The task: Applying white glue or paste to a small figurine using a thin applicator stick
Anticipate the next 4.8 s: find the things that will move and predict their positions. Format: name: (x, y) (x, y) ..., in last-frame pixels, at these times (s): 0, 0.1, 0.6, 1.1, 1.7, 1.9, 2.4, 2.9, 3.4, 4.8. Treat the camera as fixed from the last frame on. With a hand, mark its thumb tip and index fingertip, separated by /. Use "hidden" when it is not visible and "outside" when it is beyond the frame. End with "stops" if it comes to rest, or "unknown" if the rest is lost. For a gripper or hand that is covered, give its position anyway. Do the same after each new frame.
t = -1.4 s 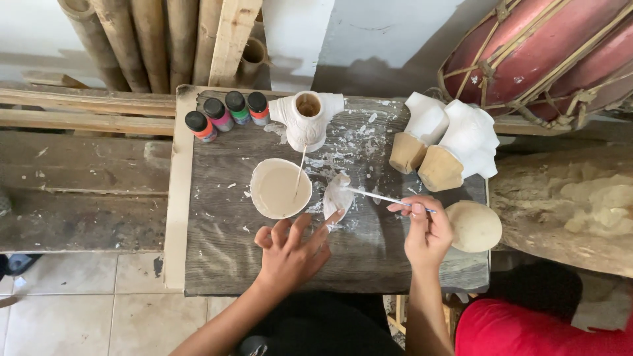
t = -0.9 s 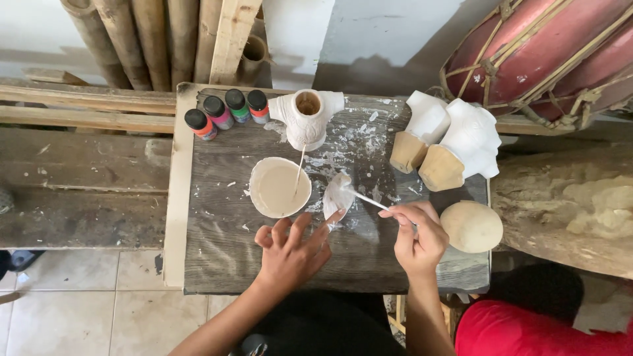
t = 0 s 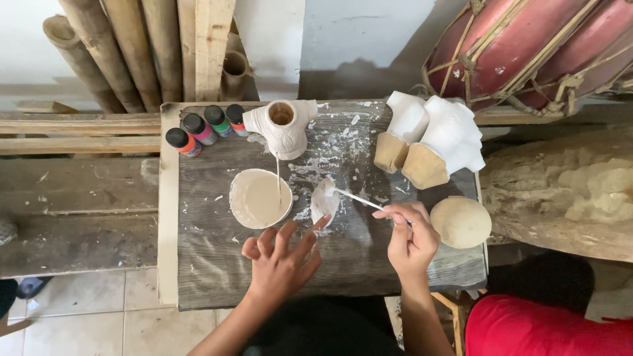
thin white applicator brush: (372, 205) (371, 207) (362, 212) (362, 195) (362, 192) (364, 192) (364, 189) (367, 195) (367, 204) (358, 207)
right hand: (400, 213)/(388, 208) (398, 214)/(385, 212) (383, 219)/(374, 217) (386, 200)/(376, 200) (384, 192)/(373, 194) (388, 191)/(378, 193) (387, 190)/(376, 195) (391, 197)/(380, 197) (390, 206)/(380, 207) (375, 212)/(367, 208)

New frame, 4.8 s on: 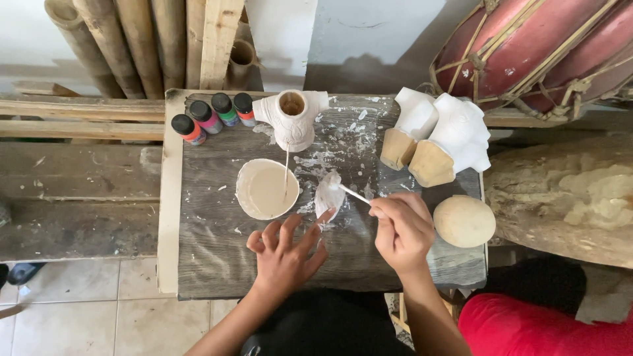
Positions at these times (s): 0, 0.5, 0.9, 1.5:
thin white applicator brush: (366, 201) (374, 194) (379, 206) (372, 209)
right hand: (383, 206)/(374, 202) (399, 198)/(386, 198) (408, 207)/(396, 207) (399, 210)/(388, 213)

